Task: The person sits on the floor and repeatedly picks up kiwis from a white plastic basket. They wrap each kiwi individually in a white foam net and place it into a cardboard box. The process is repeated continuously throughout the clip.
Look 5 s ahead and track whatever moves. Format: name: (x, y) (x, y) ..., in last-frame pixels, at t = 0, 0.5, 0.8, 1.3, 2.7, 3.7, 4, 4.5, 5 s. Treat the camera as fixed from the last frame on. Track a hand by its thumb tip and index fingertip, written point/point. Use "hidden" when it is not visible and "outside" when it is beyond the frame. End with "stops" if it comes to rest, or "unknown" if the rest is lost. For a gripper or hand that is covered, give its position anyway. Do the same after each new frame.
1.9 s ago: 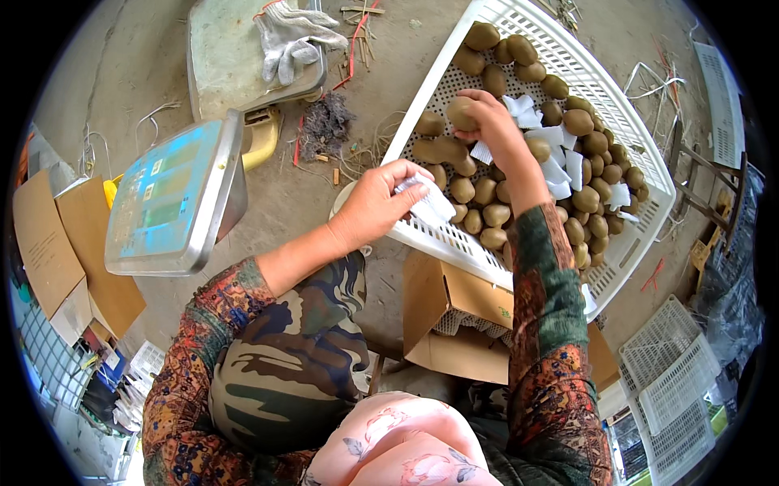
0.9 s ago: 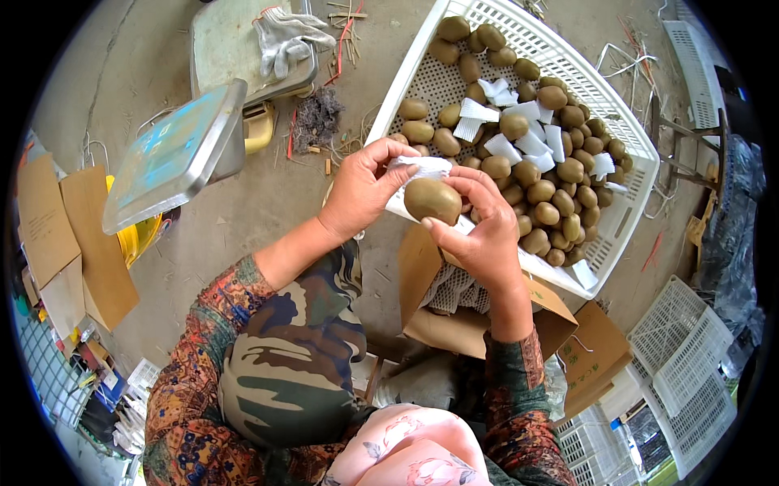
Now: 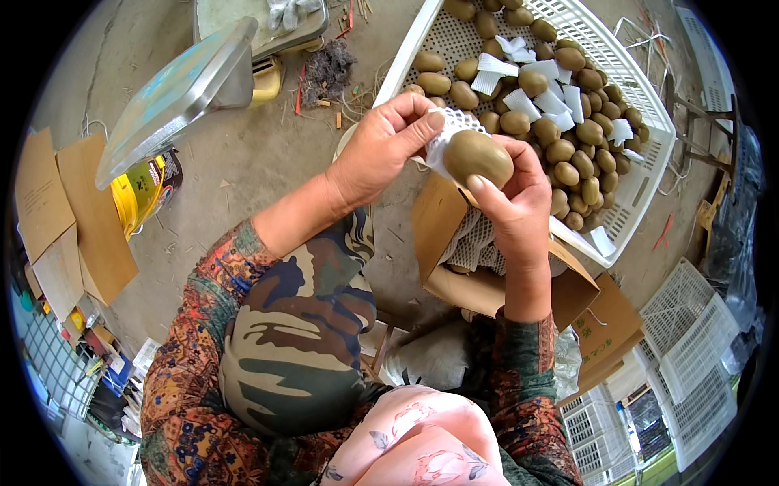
brown kiwi: (477, 159) (491, 157) (540, 209) hidden hidden hidden hidden hidden hidden
white foam net: (448, 131) (501, 150) (543, 207) hidden hidden hidden hidden hidden hidden
brown kiwi: (486, 24) (486, 24) hidden hidden (495, 40) (452, 169) (463, 166) (491, 127) (526, 267)
white foam net: hidden hidden hidden hidden (432, 114) (439, 125) (443, 135) (484, 115) (526, 264)
left hand: (445, 130)/(449, 135) (498, 198)/(518, 124) (491, 224)/(534, 221) (459, 144)/(469, 135) (438, 116)/(431, 113) (428, 127)/(441, 116) (433, 111)/(458, 108) (480, 134)/(470, 74) (477, 156)/(492, 120)
right hand: (467, 181)/(487, 143) (504, 209)/(554, 170) (552, 212)/(530, 179) (483, 263)/(494, 255) (509, 32)/(489, 23) (455, 190)/(463, 146) (462, 186)/(467, 143) (475, 148)/(513, 125) (527, 263)/(523, 264)

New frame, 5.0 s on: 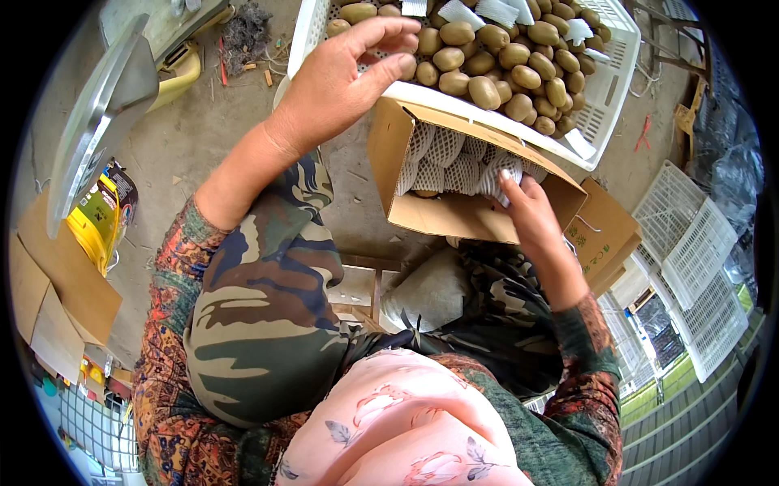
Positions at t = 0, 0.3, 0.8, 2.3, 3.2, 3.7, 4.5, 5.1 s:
brown kiwi: outside outside outside (556, 157) outside (574, 462) hidden hidden
white foam net: hidden hidden hidden outside outside (583, 425) hidden hidden
white foam net: hidden hidden hidden hidden hidden hidden (606, 33) outside
left hand: (409, 67)/(418, 27) (400, 75)/(407, 54) (380, 67)/(387, 56) outside outside/(576, 441) (560, 425)/(602, 417) (440, 109)/(442, 55) (369, 28)/(362, 8)
right hand: (501, 175)/(496, 177) (462, 154)/(481, 136) (503, 20)/(512, 18) (434, 175)/(496, 21) outside (560, 404)/(615, 432) (465, 187)/(479, 188) outside

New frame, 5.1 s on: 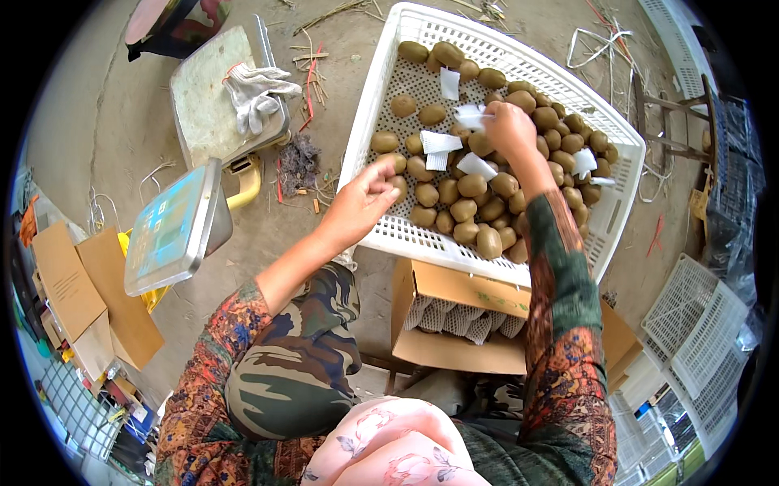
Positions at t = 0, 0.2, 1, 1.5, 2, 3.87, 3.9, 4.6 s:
brown kiwi: (447, 55) (447, 55) (455, 192) (407, 236) (405, 243) hidden hidden hidden
white foam net: (470, 117) (389, 147) (355, 195) (336, 263) (321, 283) hidden hidden hidden
brown kiwi: (492, 79) (492, 79) (492, 79) (492, 79) (492, 79) (462, 92) (461, 99) (393, 246)
left hand: (398, 193)/(395, 167) (397, 159)/(402, 146) (392, 176)/(402, 170) (392, 195)/(401, 183) (388, 204)/(399, 188) (382, 199)/(392, 191) (378, 193)/(387, 184) (382, 214)/(398, 192)
right hand: (488, 116)/(489, 116) (412, 113)/(420, 109) (461, 196)/(458, 177) (403, 250)/(420, 205) (404, 253)/(419, 206) (457, 92)/(466, 84) (460, 97)/(462, 89) (390, 268)/(402, 219)

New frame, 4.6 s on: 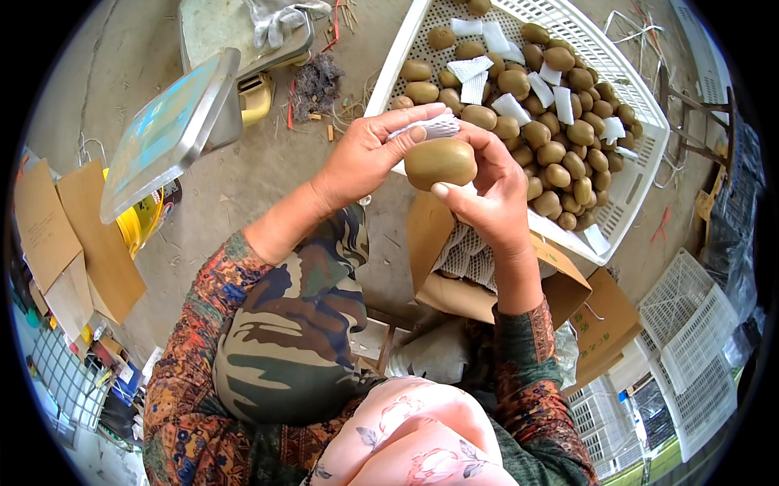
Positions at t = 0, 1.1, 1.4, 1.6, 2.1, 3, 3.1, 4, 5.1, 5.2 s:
brown kiwi: (439, 164) (537, 270) (531, 268) hidden hidden hidden hidden hidden hidden hidden
white foam net: (428, 126) (539, 260) (530, 264) (525, 253) hidden hidden hidden hidden hidden hidden
brown kiwi: (559, 58) (559, 58) (559, 58) (559, 58) (559, 58) (559, 58) (559, 58) (531, 53) (433, 177) (433, 177)
white foam net: (596, 239) (596, 239) (596, 239) (596, 239) (594, 237) (569, 214) (566, 211) (430, 101) (440, 131) (441, 131)
left hand: (427, 128)/(444, 110) (481, 253)/(530, 213) (454, 172)/(466, 147) (445, 166)/(456, 146) (438, 164)/(451, 149) (445, 149)/(457, 136) (443, 145)/(454, 127) (424, 103)/(427, 93) (428, 139)/(438, 120) (429, 138)/(441, 116)
right hand: (437, 187)/(451, 136) (545, 275)/(527, 246) (517, 269)/(525, 265) (512, 255)/(527, 246) (603, 238)/(605, 239) (587, 241)/(585, 242) (575, 208)/(575, 208) (532, 58)/(530, 42) (435, 200)/(443, 152) (432, 203)/(439, 155)

